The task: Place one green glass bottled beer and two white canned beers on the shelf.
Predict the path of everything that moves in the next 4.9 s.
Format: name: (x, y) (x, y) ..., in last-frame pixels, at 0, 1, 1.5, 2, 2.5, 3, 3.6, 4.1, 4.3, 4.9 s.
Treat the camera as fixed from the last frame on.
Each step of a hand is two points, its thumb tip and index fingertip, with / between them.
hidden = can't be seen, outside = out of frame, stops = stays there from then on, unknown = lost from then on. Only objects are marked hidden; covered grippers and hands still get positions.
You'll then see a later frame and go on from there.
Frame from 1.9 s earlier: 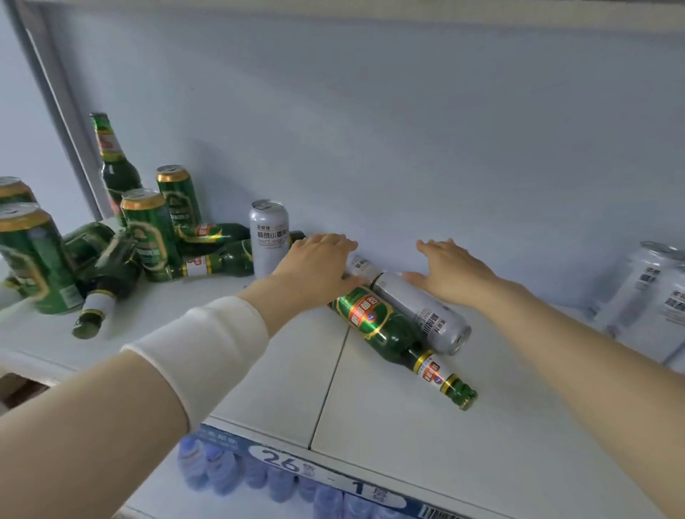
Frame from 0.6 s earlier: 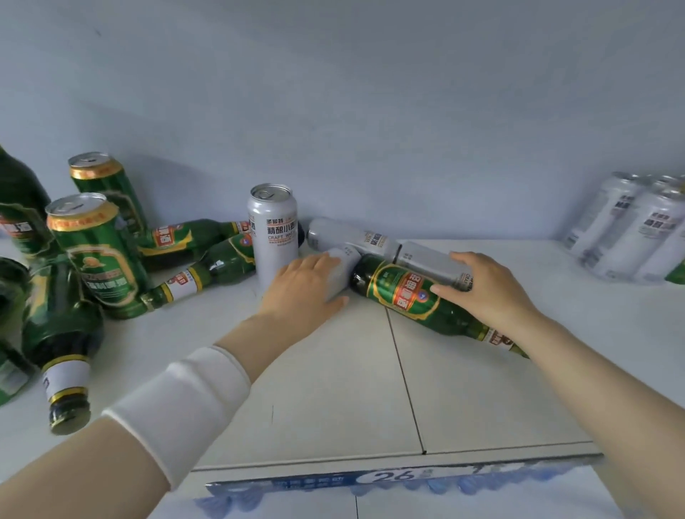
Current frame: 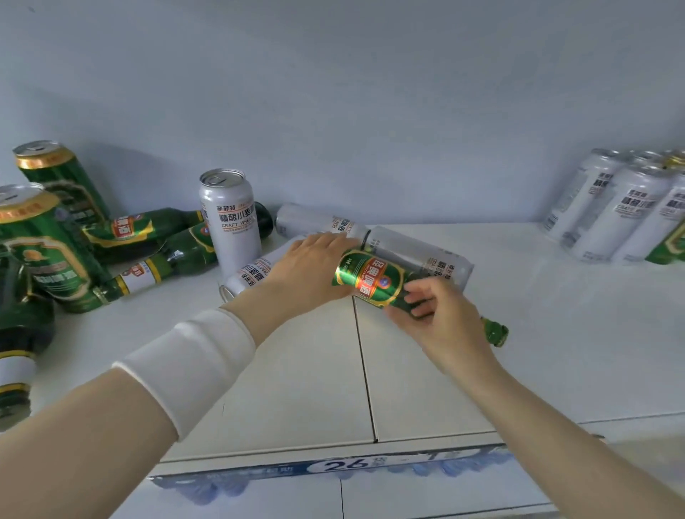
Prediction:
green glass beer bottle: (401, 291) (400, 259) (373, 237) (385, 251) (504, 227) (662, 201) outside outside outside outside
white beer can: (230, 223) (230, 223) (227, 209) (259, 203) (380, 197) (503, 203) (606, 231) (618, 246) (618, 245) (613, 243)
left hand: (357, 285)/(360, 234) (248, 216)/(173, 175) (245, 188)/(199, 156) (275, 176)/(230, 133) (419, 171)/(378, 122) (568, 172)/(523, 129) outside/(640, 169) outside/(655, 194) outside/(655, 191) outside/(650, 189)
right hand: (383, 308)/(403, 286) (461, 219)/(474, 219) (399, 148)/(410, 153) (398, 149)/(408, 155) (552, 91)/(573, 95) outside outside outside outside outside

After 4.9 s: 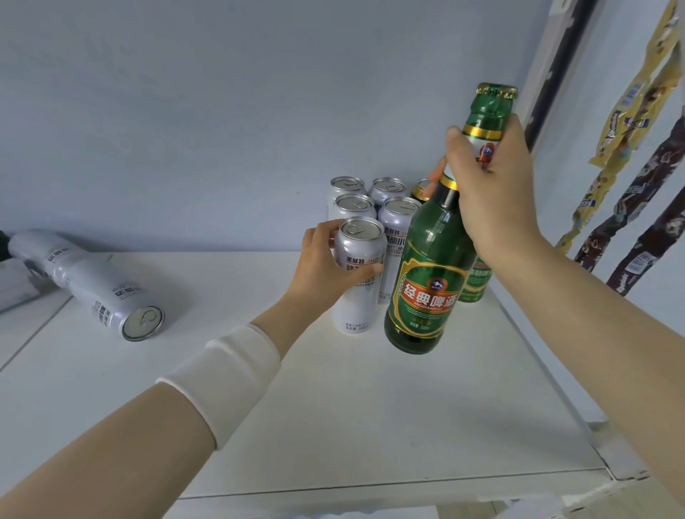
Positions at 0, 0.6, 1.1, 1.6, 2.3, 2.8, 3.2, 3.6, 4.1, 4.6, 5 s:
green glass beer bottle: (439, 244) (284, 240) (288, 205) (302, 207) stops
white beer can: (359, 276) (371, 285) stops
white beer can: (18, 284) (18, 284) (18, 284) (18, 284) (18, 284) (18, 284) (18, 284) outside outside outside outside
white beer can: (116, 297) (116, 297) (116, 297) (116, 297) (116, 297) (116, 297) (116, 297) (100, 294) (46, 288) (3, 280) (9, 278)
left hand: (380, 266)/(346, 220) (229, 254)/(223, 215) (242, 243)/(238, 213) (264, 240)/(258, 210) (245, 240)/(242, 208) (131, 262)/(137, 223) outside outside outside outside outside
right hand: (447, 123)/(465, 125) (271, 118)/(280, 118) (270, 130)/(281, 125) (284, 141)/(292, 136) (277, 155)/(301, 146) (170, 186)/(218, 132) (51, 272)/(103, 224) (94, 329)/(149, 276) (49, 303)/(86, 256) outside/(53, 225) outside/(62, 226)

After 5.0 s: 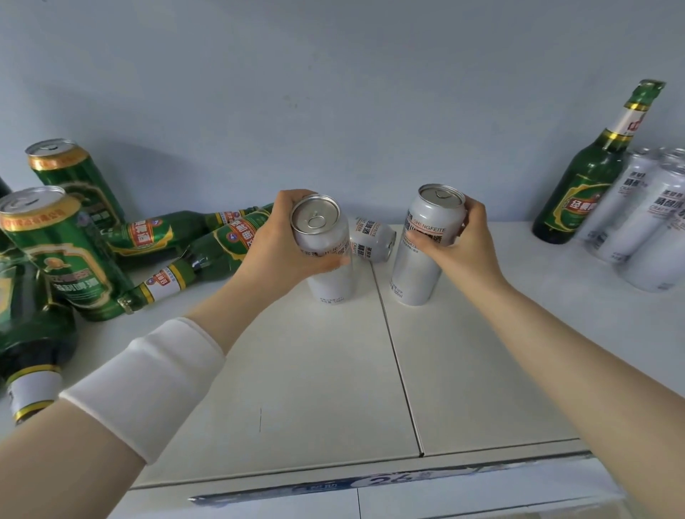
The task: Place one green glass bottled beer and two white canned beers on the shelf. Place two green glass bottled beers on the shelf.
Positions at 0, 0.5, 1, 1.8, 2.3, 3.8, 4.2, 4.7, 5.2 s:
white beer can: (324, 249) (351, 256) (588, 291) outside outside outside outside hidden hidden
white beer can: (426, 245) (476, 212) outside outside outside outside outside hidden hidden
left hand: (346, 258)/(316, 198) (395, 245)/(362, 191) outside outside outside outside (597, 297)/(559, 219) (355, 299)/(309, 236) outside
right hand: (407, 233)/(447, 196) (460, 193)/(483, 183) outside outside outside outside (659, 228)/(658, 167) (389, 257)/(390, 223) (62, 294)/(96, 225)

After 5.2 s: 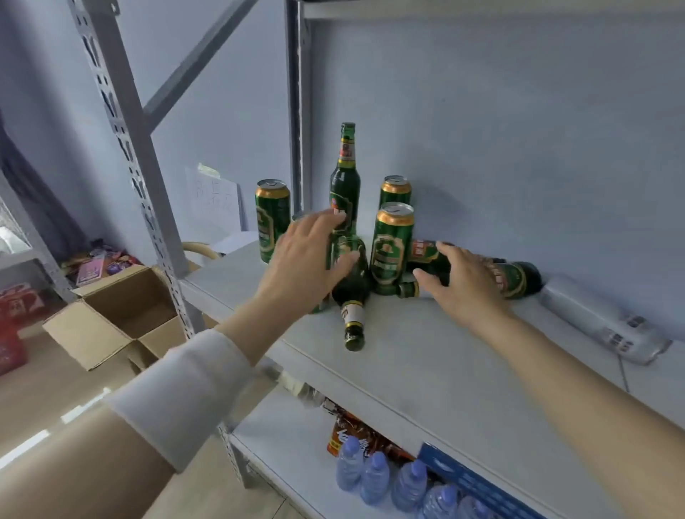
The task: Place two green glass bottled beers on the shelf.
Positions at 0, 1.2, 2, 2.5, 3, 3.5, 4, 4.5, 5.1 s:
green glass beer bottle: (352, 284) (349, 279) (378, 246) (371, 255) (375, 255) (399, 262) (414, 263) (450, 275) (490, 291)
green glass beer bottle: (498, 280) (480, 280) (484, 257) (489, 262) (488, 263) (485, 261) (484, 260) (560, 300) (603, 324)
left hand: (357, 250)/(346, 209) (361, 326)/(369, 320) (396, 233)/(388, 214) (399, 190)/(395, 184) (406, 184)/(399, 185) (432, 188)/(425, 185) (451, 202)/(444, 195) (493, 204)/(483, 199) (548, 220)/(535, 211)
right hand: (413, 267)/(436, 235) (424, 303)/(420, 276) (460, 227)/(467, 215) (496, 196)/(500, 193) (487, 281)/(504, 262) (493, 221)/(512, 206) (480, 216)/(489, 216) (575, 235)/(580, 236) (611, 256)/(630, 254)

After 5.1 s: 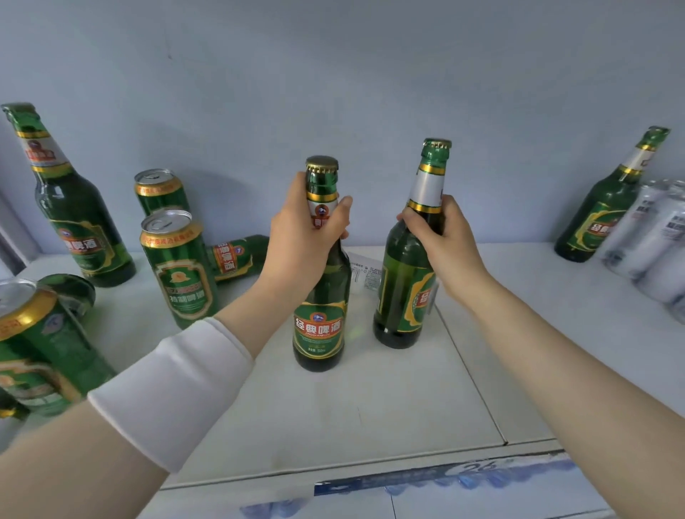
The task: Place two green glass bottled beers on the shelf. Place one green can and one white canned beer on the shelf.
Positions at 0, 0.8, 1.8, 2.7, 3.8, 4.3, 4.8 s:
green glass beer bottle: (321, 284) (401, 247) (485, 230) (551, 211) (570, 199) stops
green glass beer bottle: (411, 262) (482, 243) (561, 235) (633, 228) (641, 224) (640, 225) (634, 229)
left hand: (346, 193)/(331, 186) (432, 169)/(414, 160) (522, 160)/(509, 155) (596, 150)/(581, 148) (621, 145)/(602, 140) (615, 154)/(589, 139) (523, 187)/(508, 180)
right hand: (402, 208)/(413, 201) (480, 195)/(491, 188) (566, 190)/(573, 182) (640, 188)/(651, 178) (649, 185)/(673, 173) (647, 184)/(671, 176) (473, 313)/(464, 273)

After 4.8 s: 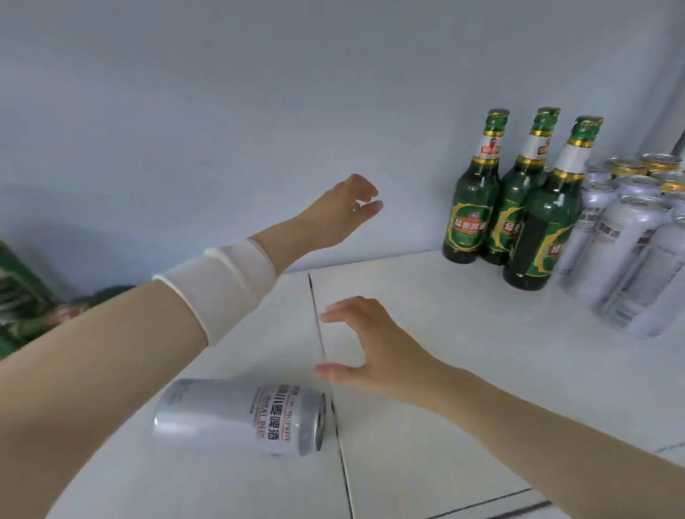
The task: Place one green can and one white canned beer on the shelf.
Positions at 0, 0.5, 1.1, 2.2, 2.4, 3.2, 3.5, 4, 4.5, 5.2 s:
white beer can: (241, 417) (215, 458) (110, 467) (165, 351) (274, 344) outside outside outside outside outside
green beer can with gold rim: outside outside outside (22, 373) (141, 372) outside outside outside outside outside
left hand: (380, 201)/(372, 193) (225, 341)/(217, 324) (61, 424)/(66, 373) (48, 338)/outside (173, 341)/(108, 280) outside outside outside outside outside
right hand: (306, 374)/(314, 316) (245, 505)/(253, 410) (135, 473)/(155, 379) (146, 320)/(199, 251) (255, 307)/(300, 234) outside outside outside outside outside

